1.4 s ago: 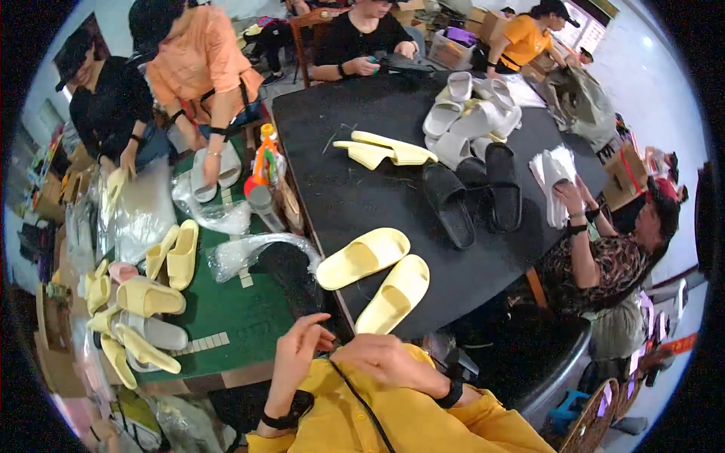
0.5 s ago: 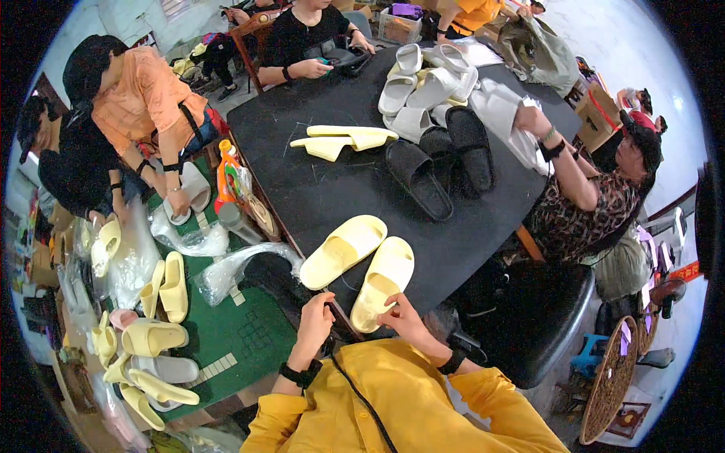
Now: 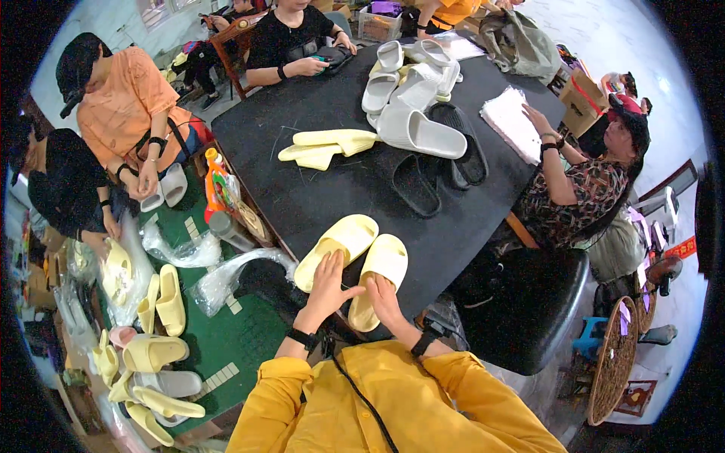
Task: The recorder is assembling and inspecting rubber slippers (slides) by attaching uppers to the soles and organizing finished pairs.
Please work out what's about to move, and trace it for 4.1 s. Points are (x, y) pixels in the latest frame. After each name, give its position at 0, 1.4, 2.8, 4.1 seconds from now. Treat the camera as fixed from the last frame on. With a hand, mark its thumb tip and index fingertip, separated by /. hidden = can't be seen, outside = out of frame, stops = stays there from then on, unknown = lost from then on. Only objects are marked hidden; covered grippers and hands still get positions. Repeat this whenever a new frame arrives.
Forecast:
pale yellow slipper: (340, 247) (337, 267) (342, 264) (339, 269)
pale yellow slipper: (379, 277) (371, 291) (376, 294) (374, 301)
left hand: (359, 286)/(340, 254) (352, 289)/(348, 276) (357, 279)/(355, 272) (373, 271)/(374, 269)
right hand: (369, 283)/(371, 276) (382, 250)/(382, 250) (382, 255)/(379, 254) (384, 271)/(385, 269)

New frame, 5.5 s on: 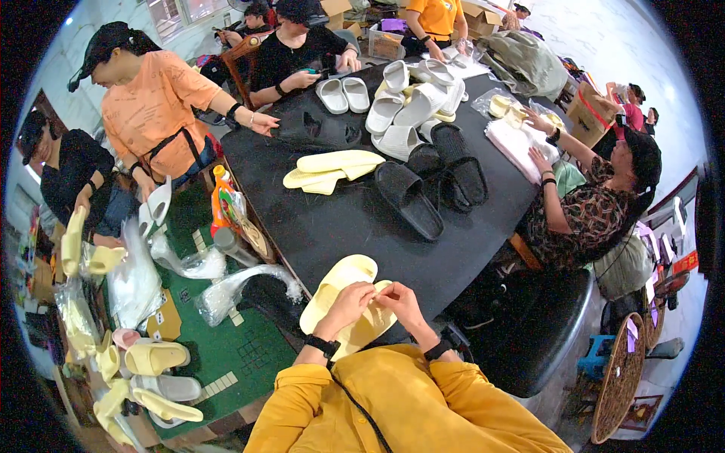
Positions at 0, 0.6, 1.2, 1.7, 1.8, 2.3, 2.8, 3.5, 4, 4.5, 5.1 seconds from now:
pale yellow slipper: (338, 288) (338, 289) (338, 287) (259, 337) (220, 361) (116, 368) (146, 408) stops
pale yellow slipper: (369, 320) (368, 321) (368, 320) (312, 352) (271, 360) (135, 368) (176, 402) stops
black slipper: (409, 200) (409, 200) (409, 200) (412, 195) (413, 195) (418, 203) (362, 291) (326, 298) (349, 310) (352, 296) (342, 293)
black slipper: (429, 171) (429, 171) (429, 171) (429, 171) (429, 171) (429, 171) (385, 259) (371, 270) (363, 268) (385, 272) (378, 281)
left hand: (372, 294)/(372, 293) (373, 295)/(374, 295) (372, 291)/(369, 293) (243, 371)/(243, 373) (189, 384)/(190, 385) (132, 378)/(118, 372) (282, 314)/(285, 317) (301, 313)/(300, 318) (295, 342)/(298, 340) (306, 377)/(308, 366) (290, 382)/(297, 374)
right hand: (379, 296)/(381, 295) (377, 299)/(381, 296) (379, 294)/(380, 290) (432, 229)/(449, 220) (434, 223)/(453, 216) (440, 232)/(441, 229) (407, 311)/(407, 301) (370, 314)/(370, 304) (378, 300)/(384, 274) (372, 295)/(385, 288) (326, 352)/(321, 352)

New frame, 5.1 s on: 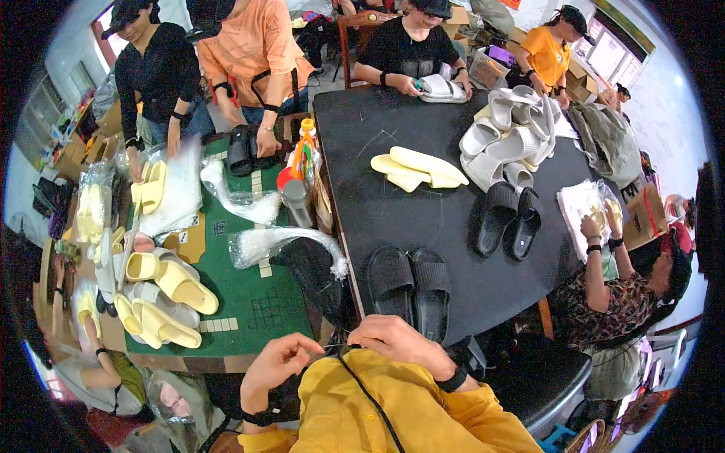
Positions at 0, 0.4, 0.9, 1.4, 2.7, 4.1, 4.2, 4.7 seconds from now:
thin clear plastic tie: hidden hidden (387, 302) (443, 318) hidden hidden hidden hidden
left hand: (309, 354)/(320, 349) (334, 319)/(339, 323) (368, 291)/(370, 277) (389, 329)/(395, 329) (414, 304)/(398, 292) (397, 307)/(391, 297) (393, 314)/(388, 298) (396, 307)/(390, 299)
right hand: (359, 339)/(354, 337) (407, 311)/(400, 311) (395, 334)/(390, 333) (435, 340)/(430, 342) (417, 297)/(419, 293) (394, 325)/(400, 310) (390, 319)/(397, 306) (393, 306)/(399, 301)

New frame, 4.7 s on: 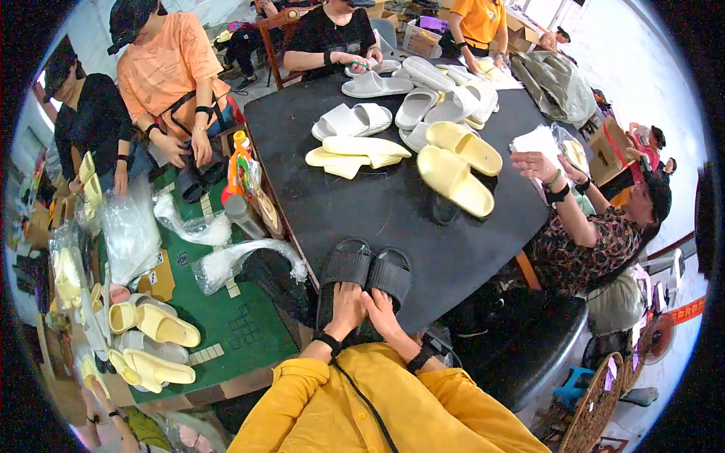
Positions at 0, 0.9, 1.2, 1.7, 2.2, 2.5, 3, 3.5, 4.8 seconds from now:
black slipper: (344, 276) (346, 279) (346, 278) (343, 275) (350, 288) (349, 294) (346, 296) (346, 298) (294, 313)
black slipper: (389, 282) (384, 299) (384, 298) (382, 297) (387, 296) (384, 301) (383, 302) (383, 304) (335, 290)
pale yellow slipper: (454, 181) (454, 181) (454, 181) (454, 181) (454, 181) (454, 181) (454, 181) (454, 181) (412, 211)
left hand: (367, 296)/(360, 289) (374, 296)/(357, 288) (375, 294)/(359, 294) (351, 301)/(349, 300) (365, 271)/(366, 264) (361, 261)/(363, 260) (364, 266)/(364, 265) (364, 266)/(364, 264) (303, 313)/(298, 317)
right hand: (363, 296)/(370, 290) (379, 244)/(385, 241) (362, 244)/(360, 244) (372, 258)/(370, 259) (370, 268)/(368, 264) (382, 261)/(374, 255) (378, 262)/(374, 261) (372, 266)/(371, 264) (427, 250)/(434, 235)

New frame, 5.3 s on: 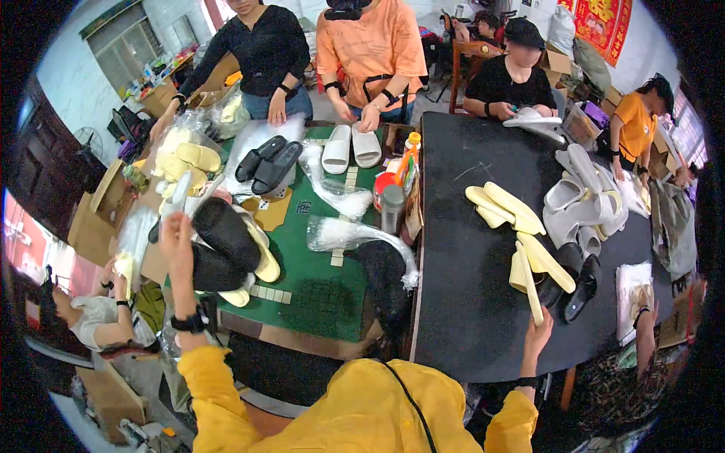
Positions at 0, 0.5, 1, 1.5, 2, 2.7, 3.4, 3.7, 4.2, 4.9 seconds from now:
black slipper: (211, 267) (230, 273) stops
pale yellow slipper: (527, 282) (536, 295) (518, 301) (457, 298) (445, 280) (446, 310) stops
pale yellow slipper: (546, 262) (546, 262) (546, 262) (546, 262) (495, 295) (466, 333) (478, 321) (475, 326) stops
left hand: (191, 222)/(190, 221) (291, 277)/(291, 269) (414, 324)/(417, 317) (445, 316)/(434, 283) (426, 308)/(435, 279) (409, 326)/(423, 310) (407, 341)/(401, 340) (394, 336)/(389, 343) (403, 296)/(407, 295) (414, 323)/(419, 322)
right hand: (532, 318)/(547, 305) (551, 338)/(544, 331) (524, 343)/(514, 337) (457, 335)/(449, 326) (503, 307)/(518, 298) (471, 350)/(489, 340) (437, 338)/(433, 328) (422, 347)/(421, 342) (399, 377)/(395, 370) (452, 364)/(451, 362)

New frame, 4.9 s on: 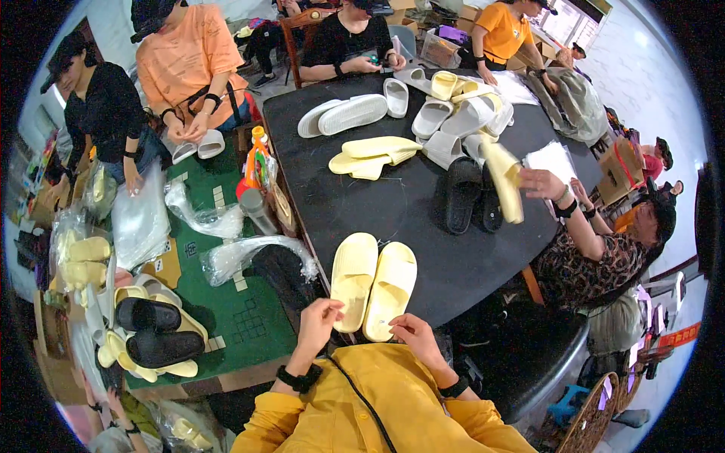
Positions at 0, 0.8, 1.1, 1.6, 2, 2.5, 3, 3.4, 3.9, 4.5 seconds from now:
left hand: (334, 310)/(339, 307) (372, 297)/(362, 273) (370, 288)/(367, 277) (370, 299)/(362, 295) (374, 299)/(360, 298) (371, 301)/(358, 293) (366, 269)/(368, 264) (366, 267)/(366, 267) stops
right hand: (394, 329)/(392, 327) (372, 293)/(377, 281) (369, 285)/(374, 286) (377, 313)/(378, 293) (383, 245)/(383, 242) (376, 255)/(375, 253) (374, 269)/(371, 267) (379, 271)/(374, 259) (380, 268)/(378, 267) (375, 271)/(374, 268)

